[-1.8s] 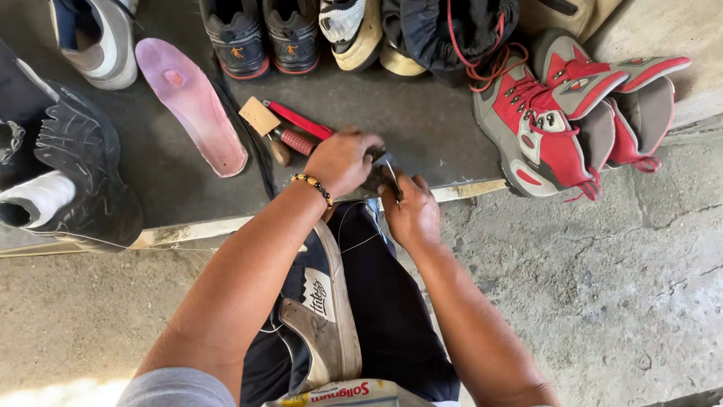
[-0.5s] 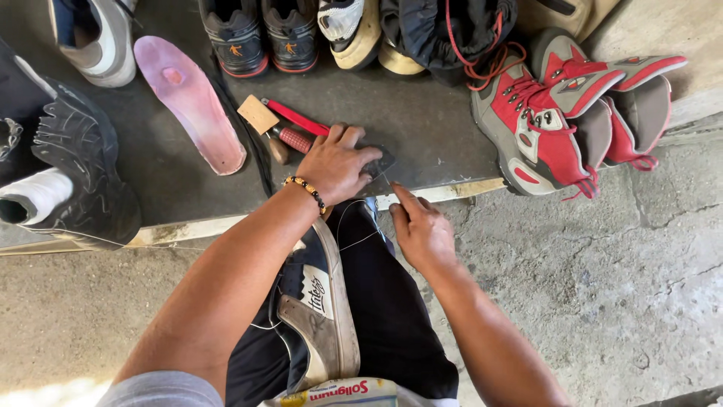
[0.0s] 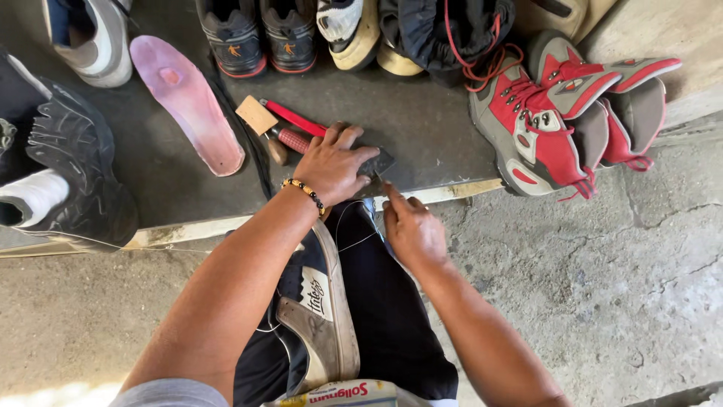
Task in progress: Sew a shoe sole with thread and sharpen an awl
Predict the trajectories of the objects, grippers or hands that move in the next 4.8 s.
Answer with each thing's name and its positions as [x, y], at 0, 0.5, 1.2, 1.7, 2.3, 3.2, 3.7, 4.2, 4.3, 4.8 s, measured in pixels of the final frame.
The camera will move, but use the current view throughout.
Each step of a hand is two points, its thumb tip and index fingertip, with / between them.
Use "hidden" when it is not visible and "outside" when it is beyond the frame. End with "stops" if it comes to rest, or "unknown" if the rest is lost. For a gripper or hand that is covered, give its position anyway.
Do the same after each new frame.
metal-tipped sewing awl: [385, 188] [409, 179] [396, 183] [386, 185] [378, 183] [411, 188] [399, 187] [385, 181] [378, 183] [374, 190]
dark sandpaper piece: [374, 167] [373, 157] [370, 161] [369, 164] [368, 162] [377, 145] [376, 154] [375, 158] [375, 157] [375, 166]
left hand: [368, 179]/[376, 150] [375, 178]/[367, 152] [353, 166]/[363, 159] [361, 176]/[361, 156] [363, 174]/[371, 151] [361, 155]/[361, 143] [356, 170]/[360, 156] [363, 172]/[366, 153] [363, 173]/[366, 152] [362, 182]/[365, 160]
right hand: [388, 200]/[383, 177] [407, 194]/[404, 172] [397, 195]/[393, 174] [384, 201]/[382, 178] [379, 200]/[377, 177] [411, 208]/[408, 184] [399, 199]/[396, 178] [381, 196]/[379, 175] [379, 200]/[376, 178] [378, 203]/[375, 185]

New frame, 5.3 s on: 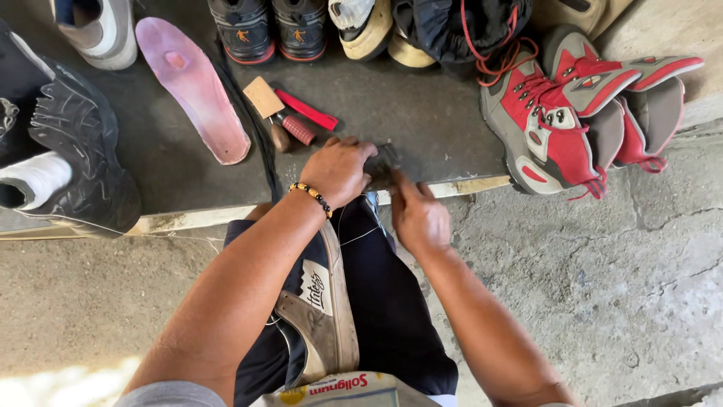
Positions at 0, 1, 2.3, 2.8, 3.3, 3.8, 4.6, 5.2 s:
metal-tipped sewing awl: [395, 175] [397, 187] [420, 158] [423, 154] [424, 156] [412, 179] [393, 183] [402, 164]
dark sandpaper piece: [381, 162] [383, 163] [390, 166] [393, 168] [394, 168] [392, 158] [384, 152] [382, 154]
left hand: [367, 178]/[370, 157] [373, 173]/[386, 151] [374, 166]/[381, 157] [371, 168]/[382, 160] [376, 177]/[388, 161] [379, 178]/[382, 161] [378, 178]/[374, 152] [376, 183]/[374, 154]
right hand: [388, 194]/[388, 173] [397, 202]/[395, 179] [409, 172]/[410, 173] [406, 162]/[404, 162] [402, 167]/[405, 156] [396, 184]/[404, 180] [395, 200]/[393, 176] [396, 196]/[391, 174]

